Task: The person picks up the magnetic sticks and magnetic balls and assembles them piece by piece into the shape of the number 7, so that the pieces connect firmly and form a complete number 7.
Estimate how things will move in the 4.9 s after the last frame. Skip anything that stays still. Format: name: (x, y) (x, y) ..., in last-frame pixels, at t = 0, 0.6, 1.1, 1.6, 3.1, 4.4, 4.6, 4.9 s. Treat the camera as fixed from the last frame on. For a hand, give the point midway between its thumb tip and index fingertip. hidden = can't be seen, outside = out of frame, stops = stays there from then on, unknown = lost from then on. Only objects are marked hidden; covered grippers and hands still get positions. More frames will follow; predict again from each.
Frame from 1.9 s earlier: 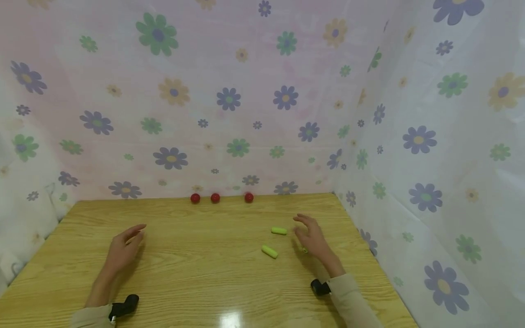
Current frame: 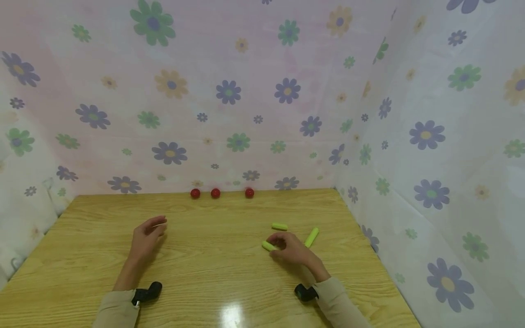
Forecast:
short lime-green magnetic stick: (270, 247) (270, 247) (269, 247) (267, 247) (265, 247) (257, 242) (255, 243) (252, 242)
red magnetic ball: (195, 194) (195, 194) (195, 194) (195, 194) (195, 194) (195, 210) (198, 214) (201, 216)
left hand: (168, 221) (173, 219) (179, 216) (185, 212) (200, 197) (201, 210) (204, 213) (207, 215)
right hand: (273, 249) (271, 249) (271, 249) (270, 247) (268, 248) (262, 243) stops

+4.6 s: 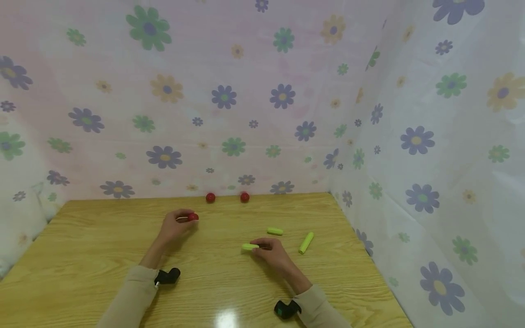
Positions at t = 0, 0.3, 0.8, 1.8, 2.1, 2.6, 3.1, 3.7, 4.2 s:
short lime-green magnetic stick: (250, 247) (247, 246) (245, 243) (239, 239) (236, 237) (233, 234) (232, 231) (229, 230) (228, 225)
red magnetic ball: (193, 219) (196, 220) (199, 222) (206, 223) (207, 224) (207, 226) (208, 226) (210, 226) (211, 222)
left hand: (199, 217) (202, 219) (205, 221) (211, 222) (212, 222) (213, 224) (214, 225) (216, 226) (217, 221)
right hand: (256, 248) (254, 247) (252, 244) (246, 239) (243, 237) (240, 234) (239, 232) (236, 231) (235, 226)

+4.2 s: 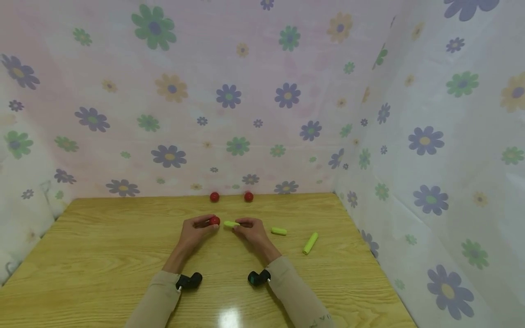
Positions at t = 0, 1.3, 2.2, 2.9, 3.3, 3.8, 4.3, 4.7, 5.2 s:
right hand: (238, 226) (237, 221) (238, 220) (240, 220) (242, 221) (244, 221) (250, 210) (257, 202) (257, 195)

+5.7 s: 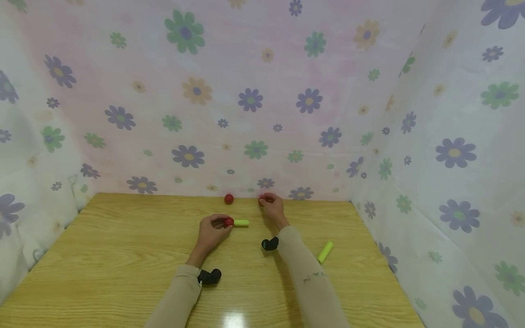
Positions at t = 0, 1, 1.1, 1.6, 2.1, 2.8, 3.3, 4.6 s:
red magnetic ball: (262, 200) (263, 206) (263, 207) (262, 212) (262, 213) (258, 219) stops
right hand: (267, 198) (266, 204) (266, 206) (266, 210) (267, 211) (263, 217) stops

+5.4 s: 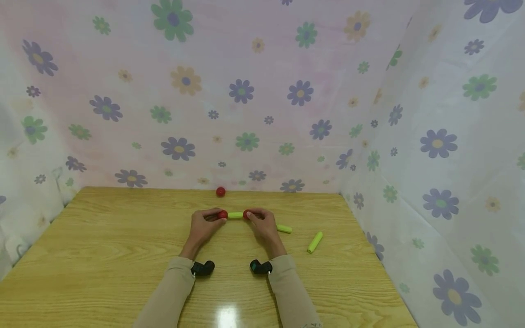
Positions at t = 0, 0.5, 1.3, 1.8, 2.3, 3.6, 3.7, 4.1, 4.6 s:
right hand: (252, 213) (252, 213) (254, 212) (256, 211) (259, 211) (309, 230) (316, 234) (322, 241) (321, 240)

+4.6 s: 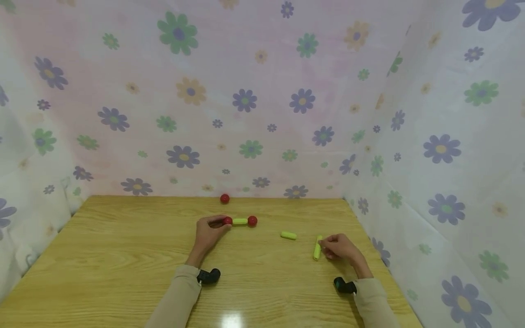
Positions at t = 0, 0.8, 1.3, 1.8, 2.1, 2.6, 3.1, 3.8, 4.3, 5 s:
long lime-green magnetic stick: (318, 247) (321, 251) (321, 251) (321, 250) (321, 249) (321, 248) (322, 249) (322, 249) (308, 256) (280, 259)
right hand: (325, 246) (328, 246) (328, 247) (327, 247) (326, 247) (327, 246) (326, 250) (331, 249) (315, 256) (284, 252)

